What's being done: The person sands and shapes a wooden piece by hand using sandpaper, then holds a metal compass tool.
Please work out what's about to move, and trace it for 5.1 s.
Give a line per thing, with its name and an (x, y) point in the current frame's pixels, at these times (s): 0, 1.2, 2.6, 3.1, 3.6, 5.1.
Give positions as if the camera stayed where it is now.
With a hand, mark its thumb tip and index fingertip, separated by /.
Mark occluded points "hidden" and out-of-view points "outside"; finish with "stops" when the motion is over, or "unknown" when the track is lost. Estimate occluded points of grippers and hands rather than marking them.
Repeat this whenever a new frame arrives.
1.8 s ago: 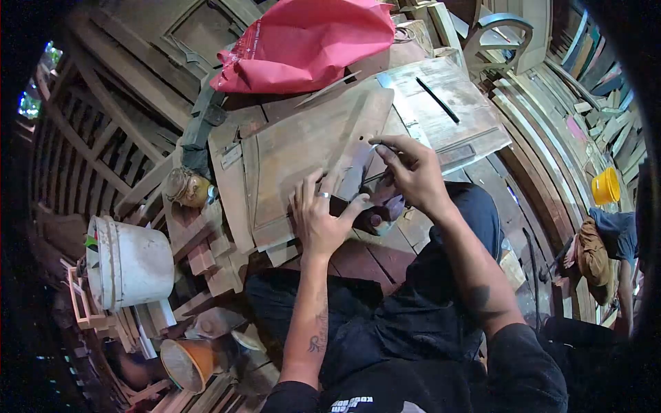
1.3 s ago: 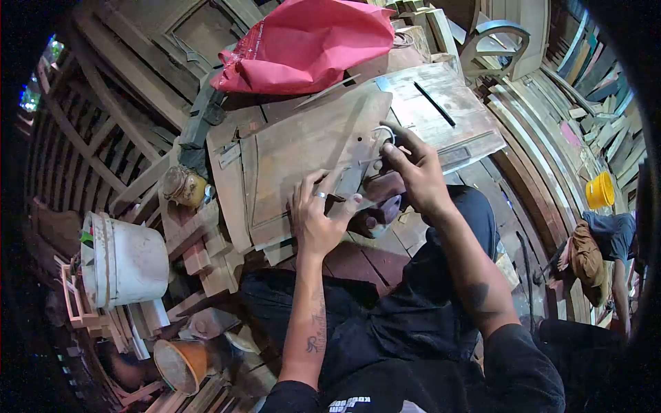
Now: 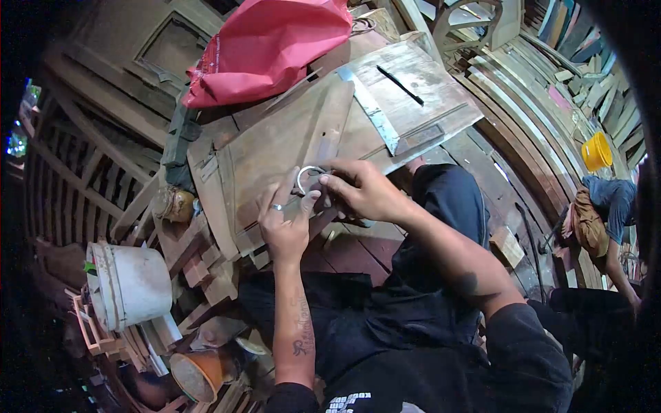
carved wooden piece with hole: (323, 145) (321, 147) (320, 148) (322, 147) (311, 162) (305, 144)
small folded sandpaper: (309, 177) (331, 158) (328, 167) (322, 180) (324, 162) hidden
left hand: (317, 190)/(294, 169) (325, 199)/(314, 175) (324, 198)/(306, 172) (320, 200)/(312, 175) (313, 189)/(306, 176) (301, 193)/(281, 179)
right hand: (323, 180)/(313, 171) (342, 163)/(334, 140) (326, 166)/(333, 160) (320, 185)/(332, 178) (323, 169)/(327, 152) (315, 179)/(314, 166)

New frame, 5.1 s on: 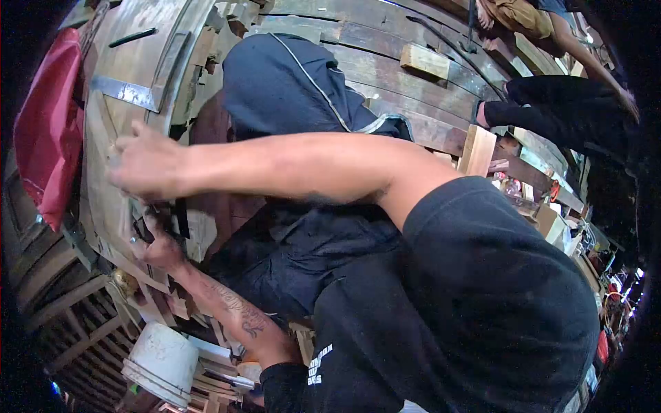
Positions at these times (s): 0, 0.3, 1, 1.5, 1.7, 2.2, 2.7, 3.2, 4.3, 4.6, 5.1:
small folded sandpaper: hidden hidden hidden (134, 195) (124, 162) (132, 184) (125, 164) (121, 155) (140, 190) (137, 183) (125, 169)
right hand: (139, 193)/(129, 185) (136, 189)/(128, 182) (126, 173)/(119, 165) (141, 194)/(129, 189) (125, 160)/(116, 150) (144, 180)/(126, 175) (132, 167)/(120, 162) (125, 156)/(114, 150) (138, 193)/(137, 182) (136, 185)/(133, 175) (124, 176)/(127, 162)

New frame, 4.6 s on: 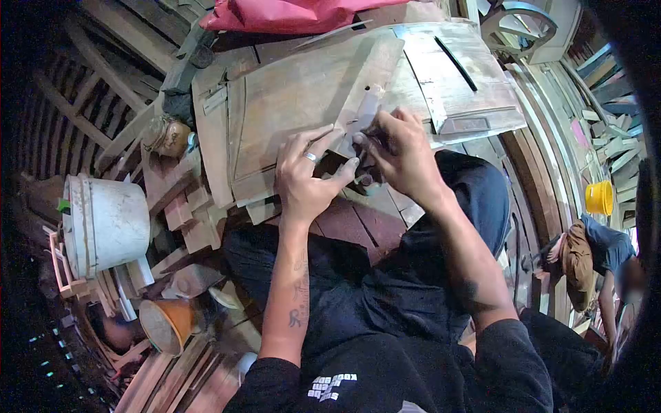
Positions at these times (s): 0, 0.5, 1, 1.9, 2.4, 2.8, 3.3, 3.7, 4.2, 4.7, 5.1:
small folded sandpaper: (368, 134) (377, 117) (370, 116) (384, 110) (374, 127) (384, 109) (382, 121) (385, 120) (380, 124) (371, 130) (372, 118)
right hand: (365, 134)/(375, 127) (370, 118)/(384, 116) (365, 119)/(382, 115) (379, 112)/(394, 112) (370, 126)/(387, 125) (374, 111)/(388, 111) (374, 119)/(389, 120) (376, 121)/(386, 112) (371, 127)/(382, 114) (363, 135)/(369, 124) (367, 121)/(374, 109)

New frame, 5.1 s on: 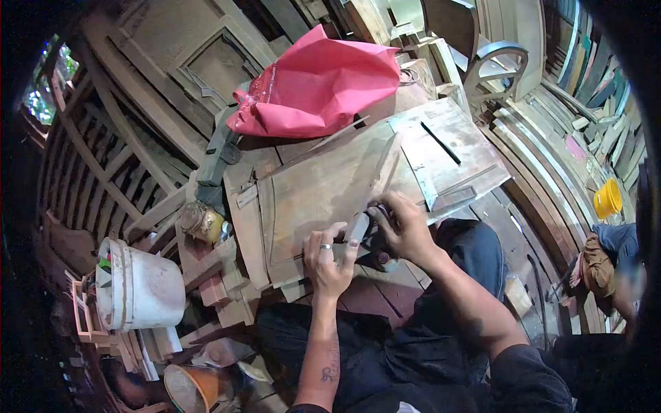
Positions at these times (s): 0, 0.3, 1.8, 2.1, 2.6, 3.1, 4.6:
small folded sandpaper: (376, 210) (374, 213) (376, 194) (376, 196) (365, 218) (368, 211) (369, 213)
left hand: (356, 239)/(344, 226) (372, 241)/(350, 224) (356, 240)/(346, 220) stops
right hand: (372, 213)/(377, 202) (370, 218)/(372, 207) (373, 197)/(376, 190) (372, 205)/(372, 195) (361, 223)/(364, 218) (366, 215)/(368, 206) (366, 211)/(368, 202)

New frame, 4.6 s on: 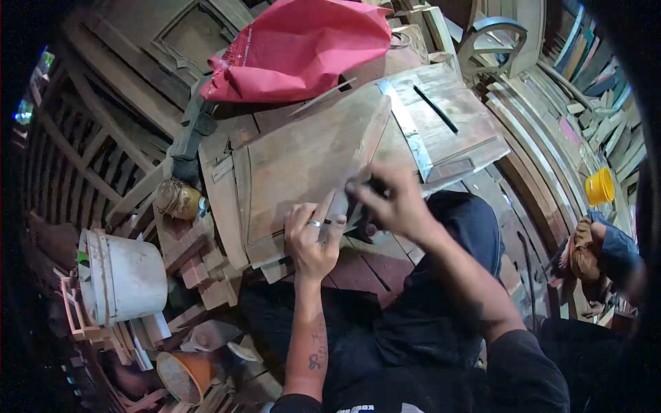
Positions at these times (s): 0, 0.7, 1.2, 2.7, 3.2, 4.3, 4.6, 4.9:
small folded sandpaper: (356, 184) (353, 188) (355, 185) (353, 185) (367, 165) (372, 158) stops
right hand: (353, 182)/(355, 172) (356, 196)/(354, 183) (355, 191)/(355, 181) (357, 177)/(356, 164) (364, 169)/(363, 164) (370, 159)/(371, 155) (373, 156)/(371, 156) (374, 162)/(369, 161)

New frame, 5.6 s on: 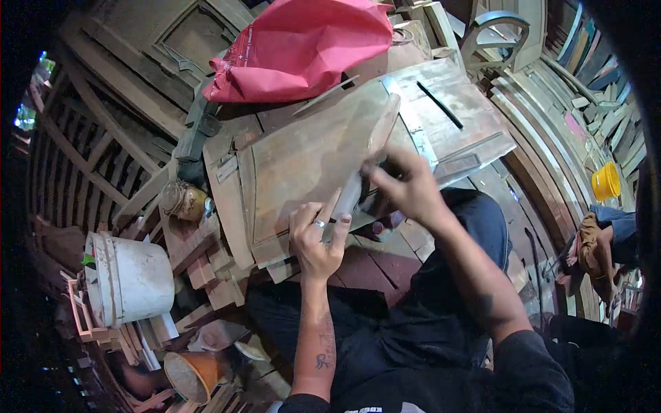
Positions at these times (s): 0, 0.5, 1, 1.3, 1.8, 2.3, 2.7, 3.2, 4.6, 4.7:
small folded sandpaper: (371, 167) (372, 161) (354, 195) (359, 189) (365, 181) (379, 153) (383, 158) (368, 180) (350, 200) (355, 190)
left hand: (347, 213)/(338, 192) (348, 216)/(338, 194) (348, 215)/(338, 192) (348, 213)/(339, 189) (350, 214)/(338, 191) (350, 215)/(339, 191) (357, 217)/(340, 193) (358, 220)/(343, 190) (350, 214)/(337, 207) (351, 215)/(337, 209)
right hand: (365, 171)/(367, 165) (370, 164)/(369, 161) (359, 204)/(358, 190) (367, 185)/(364, 179) (365, 187)/(365, 176) (376, 164)/(377, 158) (385, 159)/(385, 156) (364, 186)/(364, 175) (364, 201)/(354, 193) (368, 194)/(356, 184)

